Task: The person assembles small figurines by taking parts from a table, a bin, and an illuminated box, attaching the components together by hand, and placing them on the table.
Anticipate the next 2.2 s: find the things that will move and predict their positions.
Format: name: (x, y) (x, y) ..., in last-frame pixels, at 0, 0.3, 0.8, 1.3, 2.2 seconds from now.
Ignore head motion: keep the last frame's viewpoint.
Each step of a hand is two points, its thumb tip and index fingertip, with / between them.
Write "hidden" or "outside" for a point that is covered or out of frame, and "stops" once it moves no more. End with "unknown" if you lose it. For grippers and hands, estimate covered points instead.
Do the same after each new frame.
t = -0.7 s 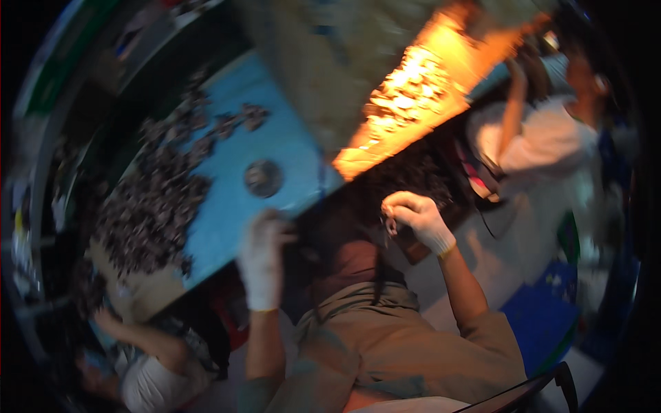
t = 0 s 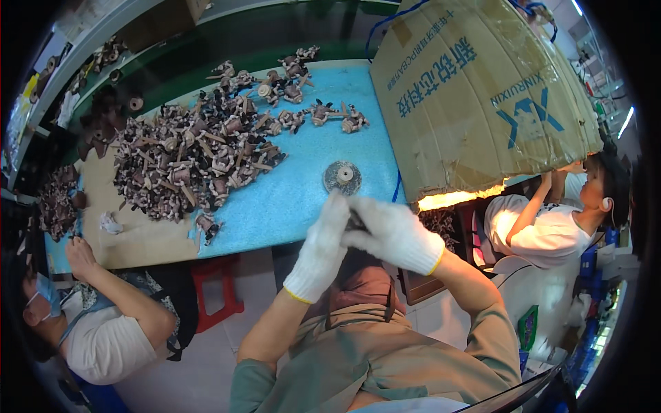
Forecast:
dark brown figurine body: (354, 220) (361, 169) (350, 170) hidden hidden
left hand: (332, 200)/(352, 198) (350, 184)/(336, 159) (352, 180)/(347, 167) (357, 156)/(356, 145) (211, 129)/(209, 120)
right hand: (347, 238)/(350, 208) (365, 172)/(370, 159) (357, 170)/(361, 154) (359, 182)/(363, 170) (281, 185)/(286, 155)

